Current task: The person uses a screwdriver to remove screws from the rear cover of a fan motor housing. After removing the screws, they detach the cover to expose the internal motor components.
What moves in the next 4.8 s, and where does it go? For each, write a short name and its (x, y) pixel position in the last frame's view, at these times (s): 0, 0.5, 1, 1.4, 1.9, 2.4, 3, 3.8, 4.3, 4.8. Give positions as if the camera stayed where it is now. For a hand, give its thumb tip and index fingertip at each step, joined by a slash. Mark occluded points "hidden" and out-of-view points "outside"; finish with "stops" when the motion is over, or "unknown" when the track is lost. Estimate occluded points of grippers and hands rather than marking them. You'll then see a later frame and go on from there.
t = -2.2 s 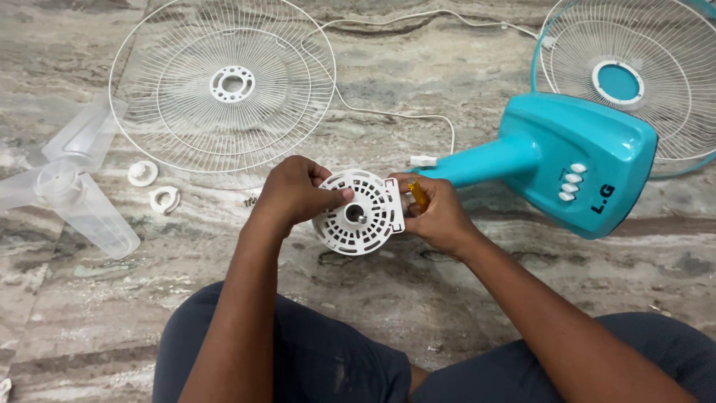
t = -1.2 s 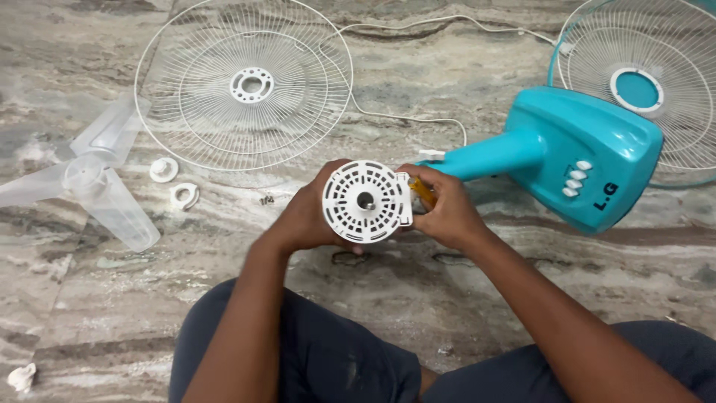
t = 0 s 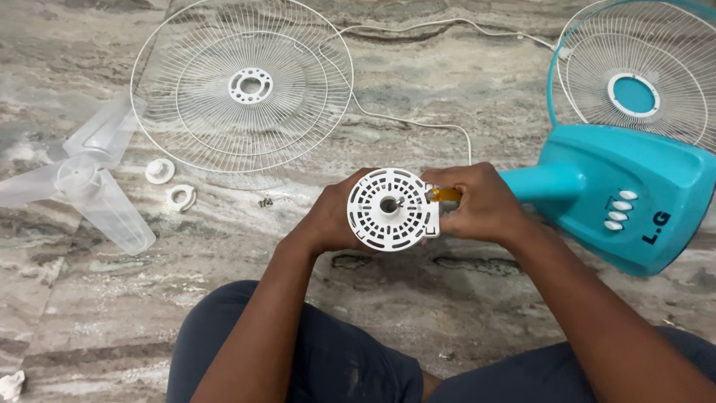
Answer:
yellow-handled screwdriver: (444, 194) (448, 187) (410, 148) (397, 154) (403, 156) (425, 126) (404, 139) (413, 142) (447, 127) (436, 162)
right hand: (421, 234)/(419, 181) (439, 215)/(421, 182) (386, 177)/(423, 177) (381, 178)/(408, 174) (390, 166)/(406, 171) (412, 119)/(425, 117) (376, 156)/(391, 141) (396, 141)/(403, 137) (438, 117)/(442, 119) (411, 178)/(443, 196)

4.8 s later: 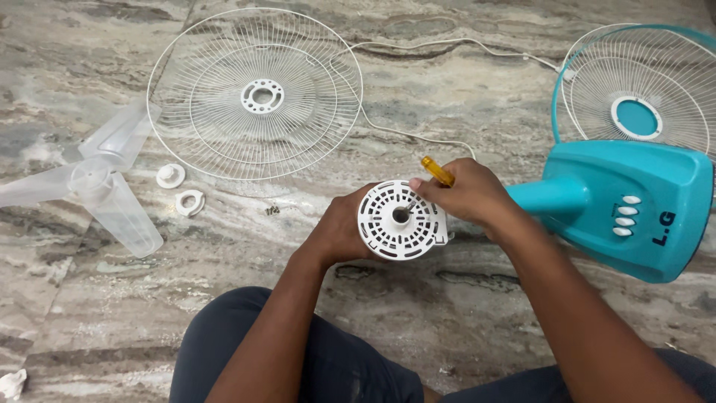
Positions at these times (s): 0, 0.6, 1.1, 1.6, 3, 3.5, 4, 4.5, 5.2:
white slotted round motor cover: (399, 219) (402, 222) (404, 226) (403, 220) (404, 233) (407, 232) stops
yellow-handled screwdriver: (439, 172) (422, 177) (405, 175) (437, 150) (429, 239) (442, 231) (450, 224) (450, 213) (454, 226)
left hand: (399, 256)/(393, 191) (399, 252)/(396, 192) (398, 253)/(397, 202) (398, 260)/(395, 191) (401, 271)/(401, 200) (402, 259)/(398, 204) (407, 271)/(400, 207) (405, 279)/(401, 205) (409, 270)/(401, 206)
right hand: (414, 188)/(444, 207) (399, 195)/(427, 199) (379, 219)/(418, 206) (410, 162)/(436, 172) (400, 285)/(424, 188) (403, 284)/(429, 181) (410, 280)/(426, 186) (425, 277)/(425, 180) (411, 280)/(434, 198)

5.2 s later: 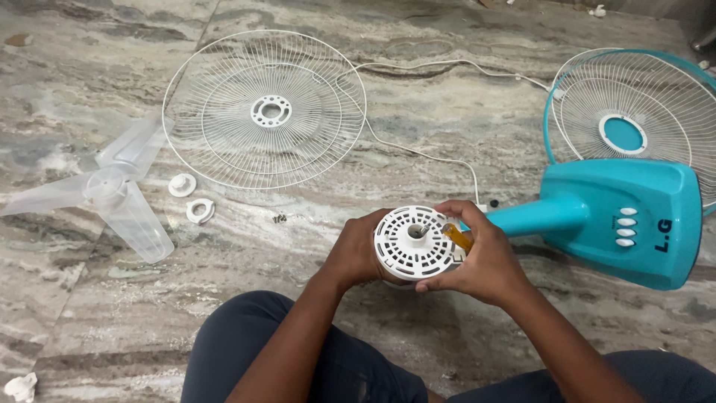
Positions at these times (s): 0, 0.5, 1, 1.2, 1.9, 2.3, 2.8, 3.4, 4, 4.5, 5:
yellow-handled screwdriver: (458, 237) (459, 230) (455, 235) (457, 234) (449, 229) (445, 231) (450, 165) (435, 176) (430, 180) (447, 170) (471, 198)
left hand: (414, 279)/(405, 217) (409, 287)/(406, 218) (411, 280)/(406, 219) (410, 281)/(406, 219) (408, 271)/(378, 228) (408, 262)/(380, 224) (415, 273)/(384, 227) (414, 273)/(386, 227) (412, 273)/(387, 229) (411, 270)/(388, 226) (407, 265)/(387, 220)
right hand: (417, 289)/(438, 210) (432, 287)/(435, 209) (421, 295)/(429, 206) (421, 292)/(428, 207) (415, 283)/(428, 203) (417, 281)/(429, 199) (450, 158)/(460, 153) (420, 173)/(444, 160) (422, 172)/(437, 159) (439, 156)/(459, 153) (443, 208)/(445, 201)

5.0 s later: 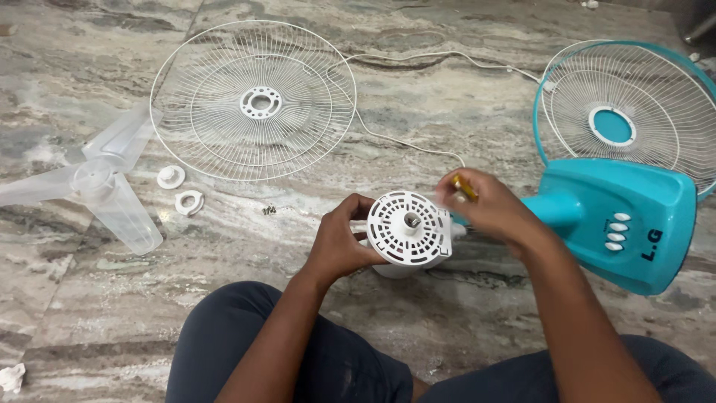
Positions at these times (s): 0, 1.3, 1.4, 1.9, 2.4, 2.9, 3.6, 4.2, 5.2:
white slotted round motor cover: (408, 228) (403, 223) (401, 219) (406, 225) (401, 194) (396, 198) (408, 212) (402, 219) (409, 204)
yellow-handled screwdriver: (463, 188) (459, 209) (456, 207) (464, 208) (471, 197) (462, 201) (470, 229) (457, 240) (472, 229)
teal fan body with white motor housing: (563, 212) (566, 221) (564, 222) (567, 226) (564, 225) (569, 238) (572, 235) (573, 244) (575, 232)
left hand: (400, 255)/(381, 210) (388, 261)/(382, 189) (387, 256)/(377, 186) (388, 259)/(378, 186) (384, 243)/(365, 165) (381, 252)/(376, 191) (384, 243)/(376, 184) (384, 255)/(374, 210) (412, 233)/(384, 164)
right hand: (436, 198)/(438, 192) (439, 260)/(429, 199) (435, 255)/(430, 196) (442, 260)/(432, 201) (429, 242)/(436, 177) (423, 243)/(436, 183) (420, 260)/(448, 207) (413, 267)/(442, 217) (420, 251)/(457, 201)

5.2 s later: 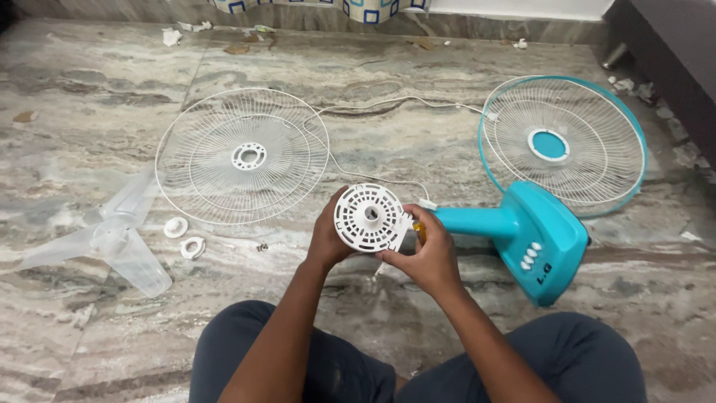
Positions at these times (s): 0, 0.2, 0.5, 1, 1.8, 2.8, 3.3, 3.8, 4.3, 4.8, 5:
white slotted round motor cover: (370, 217) (362, 217) (377, 213) (351, 212) (245, 226) (236, 263) (238, 264) (238, 264) (228, 261) (216, 240) (221, 226)
yellow-handled screwdriver: (420, 231) (407, 231) (399, 242) (394, 241) (396, 235) stops
teal fan body with white motor housing: (503, 223) (508, 224) (509, 227) (507, 228) (508, 228) (501, 230) (498, 225) (489, 216) stops
white wire fan grille: (248, 156) (248, 156) (248, 156) (248, 156) (248, 156) (248, 156) (248, 156) (244, 130) (227, 121) stops
left hand: (377, 242)/(347, 187) (371, 245)/(344, 197) (346, 242)/(338, 204) (332, 220)/(341, 221) (225, 250)/(232, 257) (254, 288)/(218, 251) (253, 244)/(209, 204) (265, 213)/(223, 180) (244, 268)/(218, 229) (228, 268)/(205, 232) (234, 248)/(207, 217)
right hand: (379, 254)/(405, 209) (370, 252)/(392, 206) (371, 243)/(383, 217) (369, 238)/(391, 207) (375, 234)/(383, 232) (375, 232)/(381, 230) stops

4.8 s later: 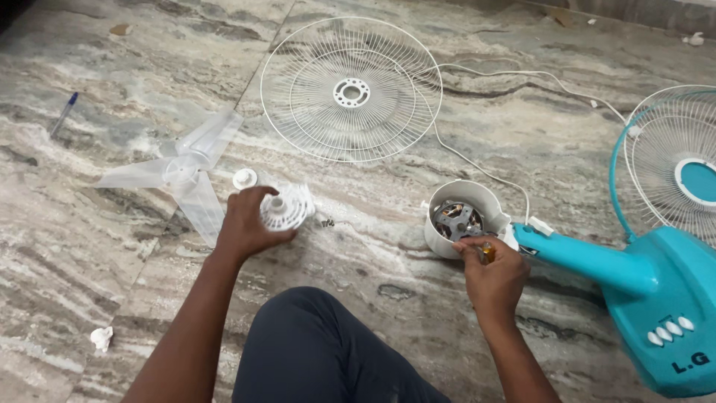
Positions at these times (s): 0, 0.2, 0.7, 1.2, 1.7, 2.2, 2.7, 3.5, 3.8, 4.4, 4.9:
white slotted round motor cover: (284, 207) (293, 191) (330, 185) stops
yellow-handled screwdriver: (487, 252) (486, 251) (488, 248) (486, 245) (481, 243) (491, 244) (496, 244) (489, 240) (534, 235) (506, 240) (525, 235)
teal fan body with white motor housing: (638, 272) (635, 271) (635, 270) (632, 270) (628, 271) (633, 272) (672, 280) (651, 274) (628, 265) (622, 265) (619, 262)
translucent three-blade fan propeller: (182, 172) (182, 172) (182, 172) (182, 172) (171, 169) (166, 157) (198, 175) stops
white round blade cap: (244, 178) (244, 178) (244, 178) (244, 178) (244, 178) (240, 147) (271, 160) stops
white plastic ring nut: (260, 203) (260, 203) (260, 203) (260, 203) (260, 203) (252, 180) (279, 191) stops
left hand: (290, 238)/(274, 195) (299, 218)/(278, 179) (275, 205)/(266, 176) (279, 187)/(270, 165) (240, 202)/(226, 176) (258, 184)/(235, 145) (347, 165)/(332, 136) (441, 236)/(437, 192) (425, 236)/(423, 197) (432, 243)/(422, 196) (433, 252)/(410, 183)
right hand: (462, 243)/(464, 243) (459, 241)/(463, 242) (459, 236)/(464, 236) (457, 237)/(461, 236) (452, 234)/(459, 235) (462, 231)/(465, 231) (478, 234)/(481, 229) (468, 244)/(483, 232) (509, 229)/(523, 211) (482, 235)/(491, 226) (517, 217)/(515, 218)

